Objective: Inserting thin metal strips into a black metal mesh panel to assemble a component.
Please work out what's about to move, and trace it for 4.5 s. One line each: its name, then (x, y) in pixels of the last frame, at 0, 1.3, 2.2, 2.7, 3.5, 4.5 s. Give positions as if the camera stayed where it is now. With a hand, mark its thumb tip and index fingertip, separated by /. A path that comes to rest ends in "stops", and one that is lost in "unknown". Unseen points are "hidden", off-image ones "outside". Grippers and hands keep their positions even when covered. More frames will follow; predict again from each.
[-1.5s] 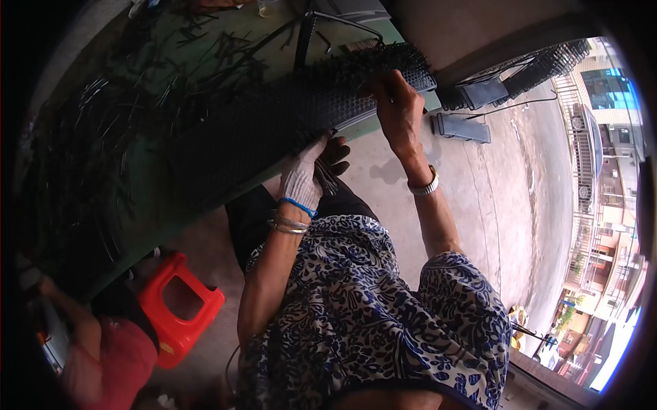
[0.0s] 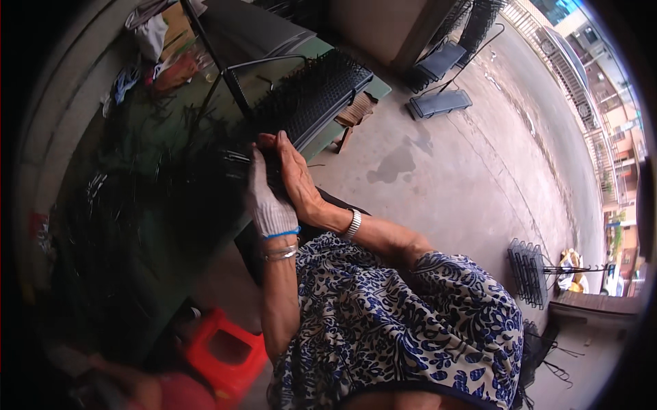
bundle of thin black metal strips: (242, 160) (272, 197) (282, 206) (278, 201) (266, 188) (259, 188)
thin black metal strip: hidden hidden (296, 192) (294, 183) (285, 174) (278, 172)
left hand: (253, 150)/(265, 141) (285, 186)/(295, 184) (297, 204)/(306, 209) (294, 196)/(300, 199) (281, 183)/(286, 189) (272, 183)/(282, 185)
right hand: (283, 135)/(261, 140) (275, 164)/(277, 160) (300, 182)/(297, 180) (299, 174)/(293, 170) (286, 163)/(285, 166) (278, 158)/(279, 160)

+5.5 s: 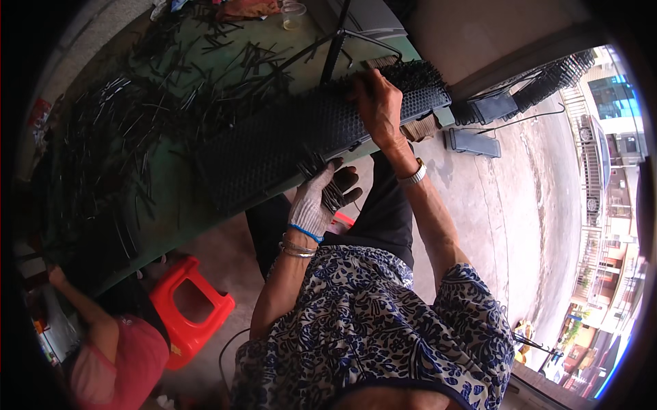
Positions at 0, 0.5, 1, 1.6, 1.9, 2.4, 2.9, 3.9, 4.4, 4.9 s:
bundle of thin black metal strips: (321, 180) (321, 177) (319, 177) (314, 167) (315, 170) (327, 169) (317, 168) (322, 170) (326, 162) (331, 166)
left hand: (328, 165)/(340, 162) (328, 166)/(338, 161) (326, 166)/(334, 164) (323, 160)/(332, 159) (329, 160)/(336, 156) (348, 165)/(352, 163) (335, 157)/(340, 157) (332, 161)/(339, 162) (339, 158)/(348, 158) (350, 161)/(356, 166)
right hand: (357, 80)/(358, 79) (357, 79)/(357, 78) (345, 79)/(344, 75) (340, 86)/(343, 77) (333, 147)/(332, 137) (354, 149)/(348, 150) (363, 131)/(358, 129) (357, 95)/(354, 87) (355, 96)/(357, 84) (354, 154)/(352, 147)

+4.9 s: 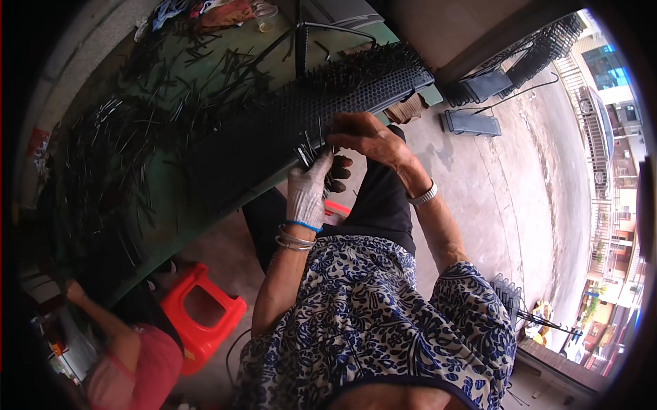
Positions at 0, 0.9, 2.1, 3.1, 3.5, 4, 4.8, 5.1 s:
bundle of thin black metal strips: (312, 156) (298, 151) (317, 172) (309, 167) (310, 166) (305, 159) (312, 171) (310, 171)
thin black metal strip: (323, 139) (336, 132) (362, 90) hidden hidden hidden hidden hidden
left hand: (330, 148)/(338, 152) (316, 144)/(325, 144) (319, 147)/(328, 144) (313, 149)/(319, 150) (313, 148)/(321, 148) (319, 147)/(328, 147) (312, 149)/(324, 149) (312, 154)/(322, 153)
right hand: (333, 140)/(332, 134) (354, 114)/(352, 112) (353, 79)/(355, 73) (343, 84)/(345, 80) (344, 87)/(343, 79) (321, 126)/(318, 120) (322, 71)/(324, 67) (322, 71)/(325, 68)

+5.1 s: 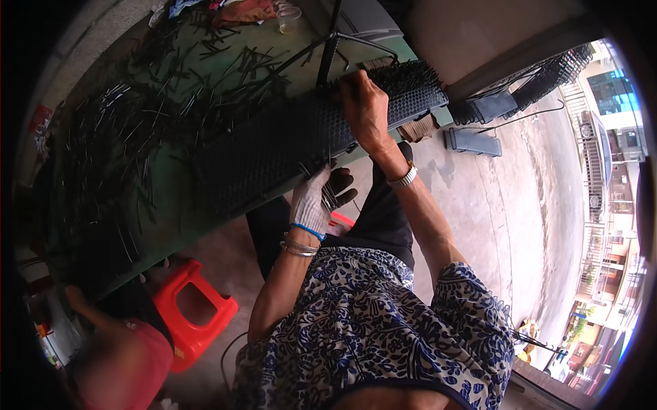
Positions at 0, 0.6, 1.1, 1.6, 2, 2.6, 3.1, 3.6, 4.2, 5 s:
bundle of thin black metal strips: (321, 181) (313, 169) (314, 161) (315, 165) (325, 184) (322, 186) (321, 177) (321, 175) (323, 172) (321, 169)
right hand: (344, 83)/(347, 81) (333, 85)/(333, 79) (334, 91)/(334, 82) (340, 133)/(337, 134) (355, 88)/(355, 84) (355, 89)/(353, 82) (343, 88)/(341, 81) (340, 90)/(339, 81) (338, 97)/(338, 82) (345, 138)/(341, 136)

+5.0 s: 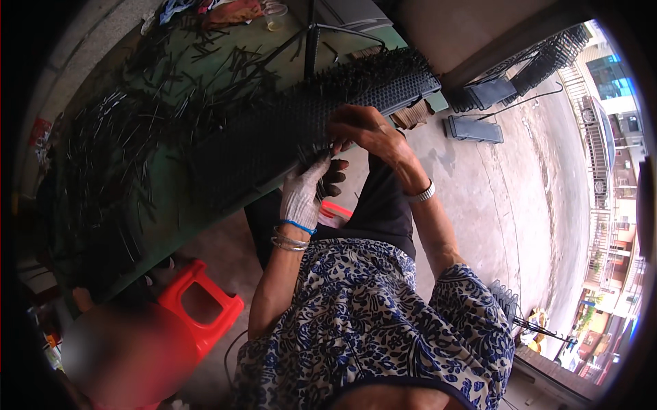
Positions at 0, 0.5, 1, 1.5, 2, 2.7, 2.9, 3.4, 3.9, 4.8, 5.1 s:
bundle of thin black metal strips: (312, 160) (322, 173) (313, 161) (310, 157) (310, 152) (312, 161) (316, 166) (320, 168) (316, 166) (314, 160) (314, 156)
thin black metal strip: (332, 148) (362, 100) hidden hidden hidden hidden hidden hidden hidden hidden hidden
thin black metal strip: hidden hidden hidden hidden hidden (333, 146) (361, 104) hidden hidden hidden hidden
right hand: (335, 127)/(331, 126) (352, 82)/(353, 80) (353, 80)/(354, 78) (342, 86)/(342, 81) (340, 97)/(344, 85) (345, 125)/(343, 128) (368, 93)/(367, 91) (363, 89)/(364, 84) (363, 89)/(362, 88) (358, 86)/(358, 85) (349, 94)/(346, 88)

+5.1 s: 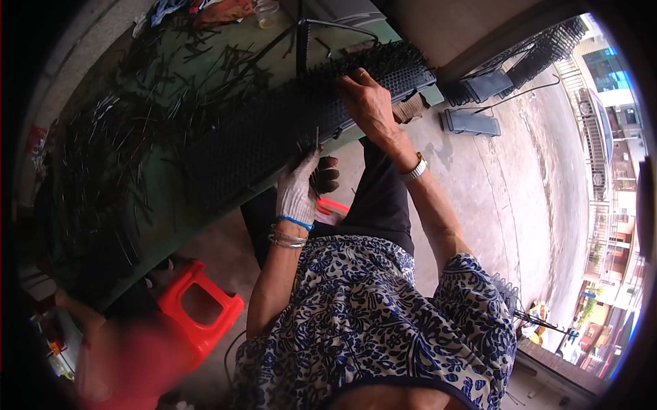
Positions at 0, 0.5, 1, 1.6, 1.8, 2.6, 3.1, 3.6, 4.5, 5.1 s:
bundle of thin black metal strips: (309, 153) (310, 151) (311, 150) (309, 151) (313, 151) (311, 151) (305, 152) (294, 148) stops
thin black metal strip: hidden hidden hidden hidden hidden (335, 135) (360, 101) hidden hidden hidden
left hand: (314, 151)/(319, 148) (315, 149)/(321, 147) (317, 151)/(323, 149) (315, 152)/(321, 150) (318, 151)/(323, 148) (319, 147)/(323, 144) (308, 146)/(317, 145) (296, 144)/(307, 143) (300, 142)/(308, 141) (303, 145)/(314, 143)
right hand: (343, 90)/(340, 84) (340, 95)/(335, 79) (348, 95)/(344, 86) (345, 84)/(345, 80) (339, 88)/(340, 82) (348, 116)/(348, 114) (350, 85)/(352, 81) (315, 74)/(320, 69) (309, 85)/(308, 77) (329, 85)/(331, 84)

